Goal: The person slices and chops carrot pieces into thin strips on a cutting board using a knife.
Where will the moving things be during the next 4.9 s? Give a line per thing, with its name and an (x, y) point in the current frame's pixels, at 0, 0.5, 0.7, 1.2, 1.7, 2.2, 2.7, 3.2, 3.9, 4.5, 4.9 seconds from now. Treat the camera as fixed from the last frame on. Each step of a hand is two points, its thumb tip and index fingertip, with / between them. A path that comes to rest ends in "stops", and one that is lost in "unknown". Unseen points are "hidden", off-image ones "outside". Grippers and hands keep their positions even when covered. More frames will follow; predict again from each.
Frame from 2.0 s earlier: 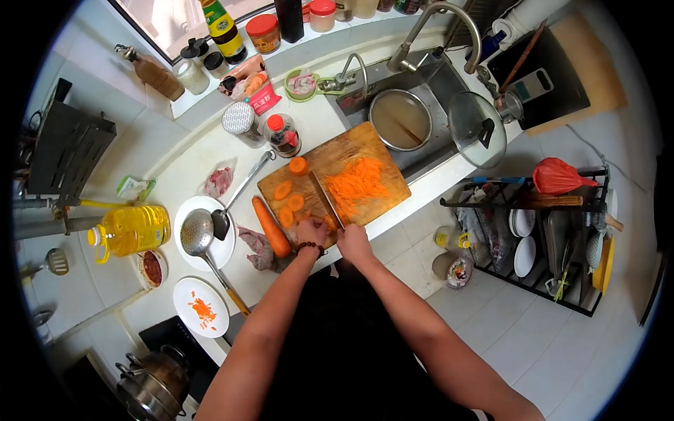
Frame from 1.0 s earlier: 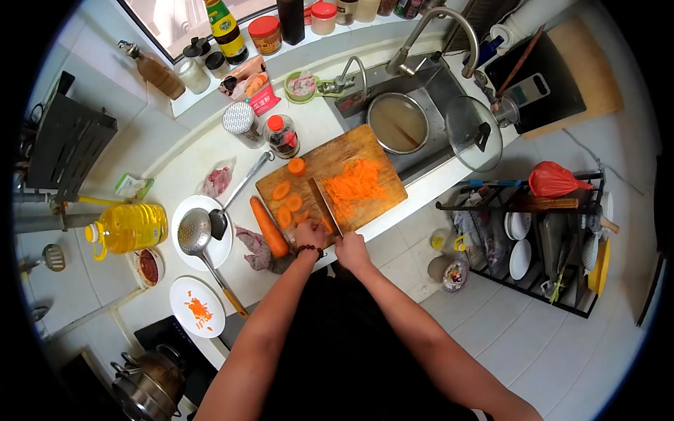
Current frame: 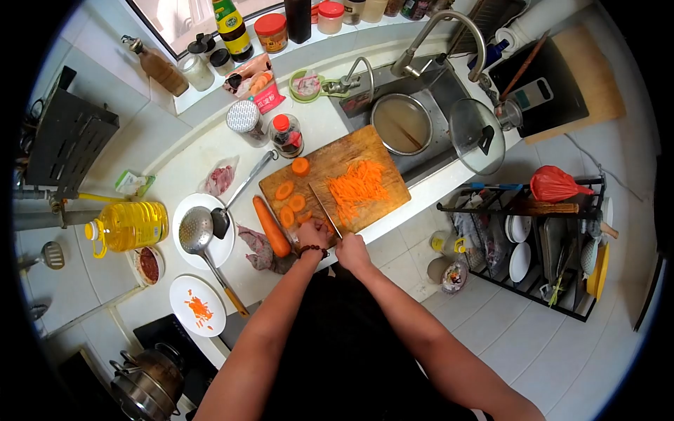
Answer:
cleaver knife: (325, 212) (331, 208) (327, 211) (325, 212) (337, 204) (344, 215) (340, 216) (345, 200) (350, 222) (346, 217) (329, 213)
oval carrot slice: (303, 217) (303, 217) (303, 217) (303, 217) (303, 217) (303, 217) (303, 217) (303, 217) (304, 214) (321, 219) (321, 221)
left hand: (322, 225)/(323, 226) (324, 224)/(323, 224) (323, 224)/(322, 224) (323, 226)/(323, 225) (322, 224)/(322, 226) (317, 225)/(318, 225) (297, 238)/(298, 239) (307, 233)/(308, 232) (308, 225)/(301, 215) (323, 228)/(316, 223) (320, 227)/(318, 222)
right hand: (338, 242)/(343, 246) (340, 240)/(347, 245) (339, 243)/(344, 247) (337, 242)/(343, 246) (345, 235)/(353, 240) (362, 244)/(365, 247) (363, 239)/(367, 239) (367, 225)/(369, 223) (365, 251)/(371, 253) (353, 249)/(358, 252) (339, 246)/(342, 248)

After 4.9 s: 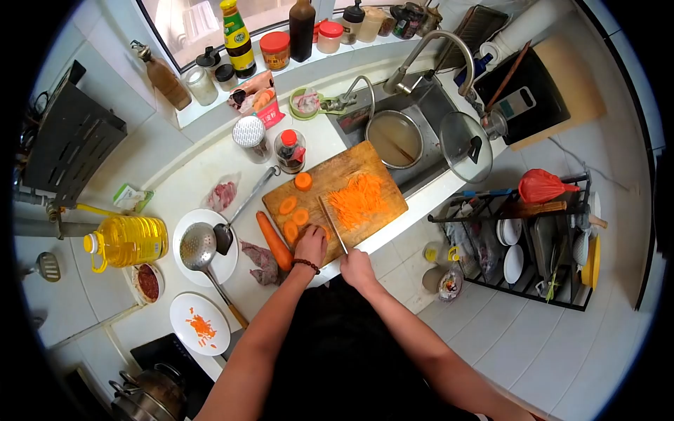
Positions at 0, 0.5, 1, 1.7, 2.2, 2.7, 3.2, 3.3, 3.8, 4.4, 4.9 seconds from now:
cleaver knife: (334, 225) (325, 228) (321, 223) (317, 222) (318, 223) (315, 227) (314, 230) (315, 232) (341, 219) (344, 216) (335, 216)
right hand: (346, 256)/(347, 258) (338, 260)/(339, 261) (334, 258)/(335, 257) (332, 253)/(333, 253) (334, 256)/(334, 257) (332, 259)/(332, 259) (333, 260)/(334, 260) (332, 262)/(333, 263) (350, 248)/(355, 252) (357, 244)/(363, 252) (349, 243)/(358, 247)

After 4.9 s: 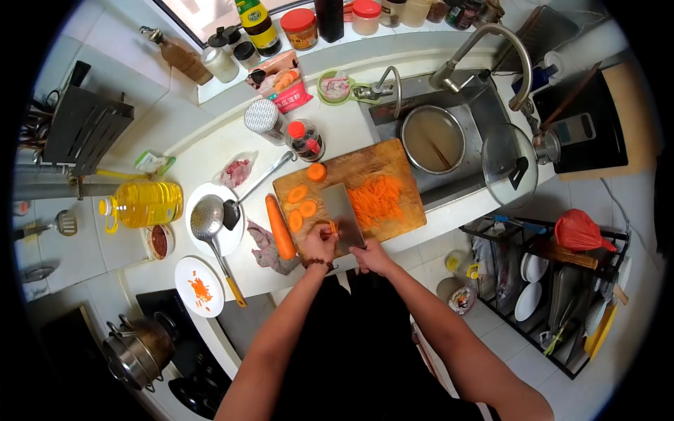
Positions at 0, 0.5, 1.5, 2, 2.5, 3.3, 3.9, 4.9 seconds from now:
cleaver knife: (342, 217) (383, 188) (387, 218) (388, 196) (392, 215) (361, 229) (349, 237) (325, 231)
oval carrot slice: (297, 194) (297, 194) (297, 194) (297, 194) (297, 194) (304, 196) (301, 220) (322, 241)
oval carrot slice: (307, 208) (307, 208) (307, 208) (307, 208) (307, 208) (302, 206) (302, 220) (322, 240)
oval carrot slice: (295, 220) (295, 220) (295, 220) (295, 220) (289, 207) hidden hidden hidden
left hand: (335, 234)/(329, 228) (371, 211)/(367, 206) (326, 180)/(328, 178) (351, 223)/(348, 220) (311, 218)/(298, 204) (301, 201)/(291, 192) (303, 230)/(297, 215) (321, 245)/(315, 230)
right hand: (350, 248)/(358, 255) (390, 225)/(397, 234) (426, 227)/(417, 215) (418, 221)/(416, 207) (412, 238)/(412, 224) (379, 270)/(384, 256) (364, 280)/(370, 266) (336, 266)/(338, 255)

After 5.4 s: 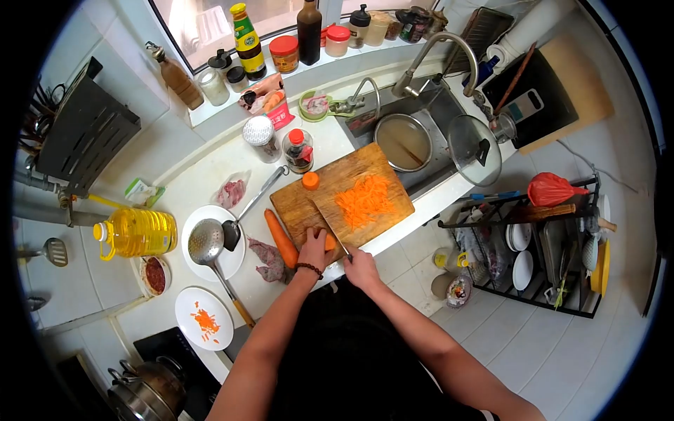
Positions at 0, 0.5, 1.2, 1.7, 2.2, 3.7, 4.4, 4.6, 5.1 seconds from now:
right hand: (346, 258)/(346, 248) (345, 256)/(344, 251) (342, 257)/(342, 256) (340, 254)/(340, 253) (341, 258)/(341, 257) (337, 255)/(337, 254) (336, 256)/(336, 256) (335, 255)/(334, 254) (340, 263)/(339, 265)

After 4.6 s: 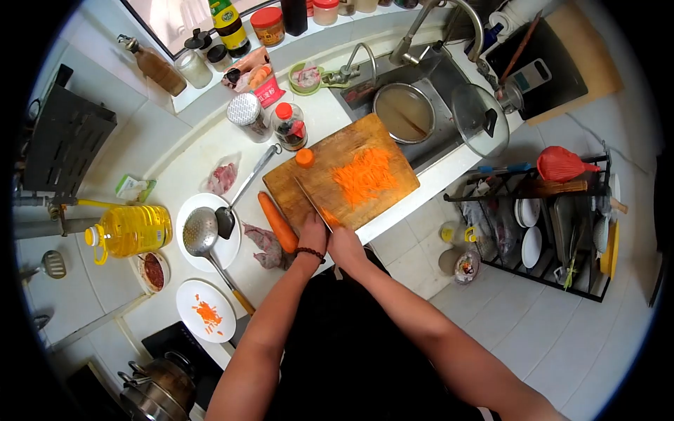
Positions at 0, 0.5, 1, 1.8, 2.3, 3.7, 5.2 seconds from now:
cleaver knife: (314, 204) (321, 217) (320, 217) (319, 219) (314, 215) (321, 212) (372, 201)
left hand: (324, 228)/(320, 215) (324, 229)/(320, 217) (325, 230)/(322, 216) (323, 233)/(320, 219) (320, 231)/(316, 222) (325, 234)/(315, 219) (339, 218)/(344, 212)
right hand: (334, 238)/(334, 237) (340, 247)/(340, 248) (339, 247)/(339, 247) (340, 250)/(339, 250) (333, 245)/(331, 244) (339, 243)/(339, 242) (384, 232)/(384, 235)

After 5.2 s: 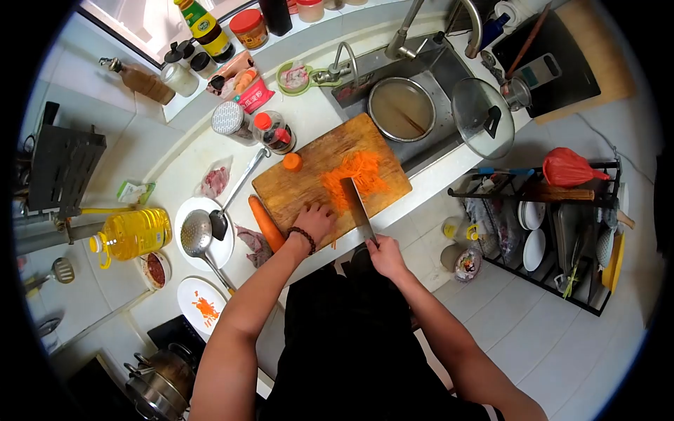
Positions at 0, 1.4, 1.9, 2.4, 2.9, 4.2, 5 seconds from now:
cleaver knife: (358, 208) (358, 186) (362, 177) (316, 220) (316, 223) (295, 220) (294, 219)
stack of cut carrot slices: hidden (310, 230) (312, 207) (309, 230) (312, 230) (302, 229) (300, 229)
left hand: (326, 224)/(331, 217) (338, 242)/(327, 236) (320, 207)/(314, 210) (317, 237)/(302, 229) (308, 233)/(301, 229) (305, 227)/(300, 230) (306, 228)/(300, 232)
right hand: (368, 241)/(369, 242) (377, 213)/(383, 218) (383, 208)/(386, 213) (345, 238)/(353, 240) (343, 247)/(346, 246) (326, 244)/(330, 247) (324, 245)/(326, 244)

